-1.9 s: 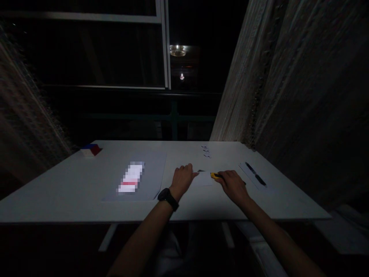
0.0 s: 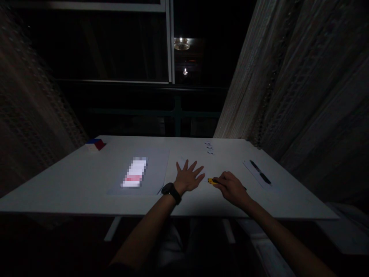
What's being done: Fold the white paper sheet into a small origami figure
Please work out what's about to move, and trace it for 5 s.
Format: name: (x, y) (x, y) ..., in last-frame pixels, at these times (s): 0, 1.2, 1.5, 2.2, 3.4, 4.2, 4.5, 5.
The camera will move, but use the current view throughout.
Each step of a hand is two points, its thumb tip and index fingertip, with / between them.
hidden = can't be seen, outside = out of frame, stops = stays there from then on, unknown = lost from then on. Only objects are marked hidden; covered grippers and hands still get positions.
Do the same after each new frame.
yellow utility knife: (216, 182) (215, 185) (214, 185) (211, 185) (209, 184) (207, 185) (204, 185) (202, 185)
right hand: (215, 184)/(213, 181) (214, 187)/(212, 183) (214, 187)/(212, 183) (211, 187)/(210, 183) (209, 186)/(208, 182) (208, 187)/(206, 183) (204, 187)/(203, 184) (204, 187)/(202, 183)

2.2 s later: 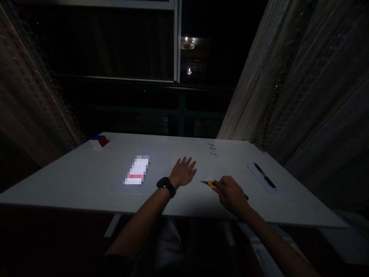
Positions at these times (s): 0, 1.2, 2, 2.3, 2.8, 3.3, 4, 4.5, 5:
yellow utility knife: (216, 186) (214, 186) (212, 186) (209, 186) (207, 186) (204, 187) (199, 188) (225, 172) (257, 170)
left hand: (196, 171)/(196, 162) (195, 168)/(195, 160) (192, 170)/(194, 162) (192, 170)/(194, 162) (190, 167)/(191, 161) unknown
right hand: (215, 188)/(214, 185) (213, 188)/(211, 184) (212, 188)/(210, 184) (208, 188)/(206, 185) (208, 188)/(206, 184) (204, 188)/(203, 186) (198, 190)/(197, 188) (226, 175)/(224, 172) (253, 171)/(259, 174)

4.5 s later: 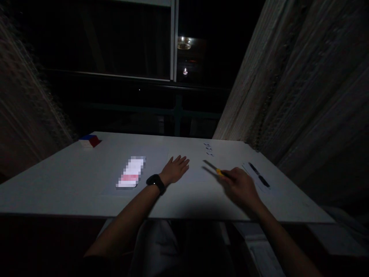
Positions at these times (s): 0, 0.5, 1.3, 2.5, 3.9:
yellow utility knife: (222, 173) (253, 170) (262, 162) (276, 154) (247, 159)
black pen: (259, 175) (259, 175) (257, 161) hidden hidden
left hand: (188, 169)/(190, 161) (202, 184)/(197, 172) (206, 178)/(205, 174) unknown
right hand: (222, 176)/(221, 172) (249, 172)/(254, 174) (255, 165)/(264, 166) (267, 158)/(270, 161) (240, 161)/(245, 161)

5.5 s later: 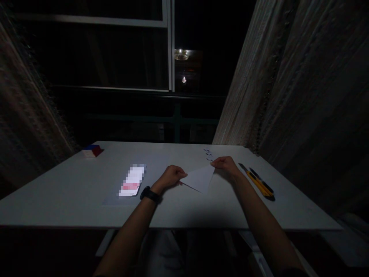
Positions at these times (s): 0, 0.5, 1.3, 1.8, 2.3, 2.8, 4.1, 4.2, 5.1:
white paper sheet: (199, 178) (199, 174) (200, 172) (203, 171) (194, 164) (196, 182) (199, 178) (197, 174) (200, 174)
left hand: (188, 175)/(186, 179) (185, 171)/(184, 175) (188, 172)/(185, 176) (191, 160)/(191, 162) (193, 161)/(191, 162) (189, 162)/(185, 155) (192, 169)/(190, 168) stops
right hand: (211, 164)/(213, 165) (219, 153)/(218, 157) (208, 160)/(209, 166) (212, 159)/(211, 163) (204, 167)/(204, 172) (205, 175)/(207, 180) (212, 179)/(209, 177) (211, 172)/(210, 173) (212, 173)/(213, 174)

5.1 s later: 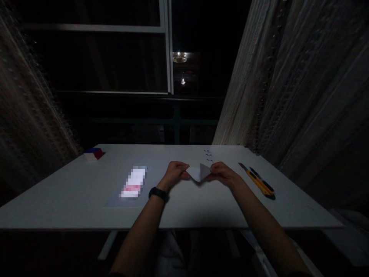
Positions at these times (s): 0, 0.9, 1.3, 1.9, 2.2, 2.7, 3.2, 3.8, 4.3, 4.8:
white paper sheet: (199, 173) (197, 171) (203, 167) (205, 167) stops
left hand: (191, 166)/(189, 168) (191, 165)/(189, 164) (195, 166)/(193, 164) (196, 168)/(195, 166) (197, 169)/(195, 166) (197, 169)/(196, 167) (197, 169)/(195, 167) (196, 171)/(195, 167) (198, 172)/(195, 173) (193, 167)/(192, 175)
right hand: (210, 171)/(211, 173) (205, 168)/(204, 161) (198, 166)/(203, 160) (200, 166)/(204, 158) stops

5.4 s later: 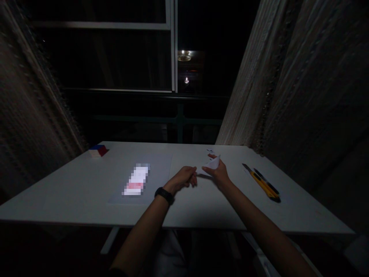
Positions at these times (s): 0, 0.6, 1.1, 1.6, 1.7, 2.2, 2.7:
left hand: (198, 167)/(196, 176) (200, 169)/(199, 174) (197, 168)/(197, 174) (195, 167)/(195, 172) (195, 167)/(195, 172) (198, 167)/(198, 173) (199, 168)/(198, 166)
right hand: (204, 168)/(209, 157) (204, 167)/(210, 157) (205, 171)/(206, 164) (207, 173)/(207, 166) (207, 173)/(208, 166) (207, 168)/(209, 159) (205, 166)/(209, 158)

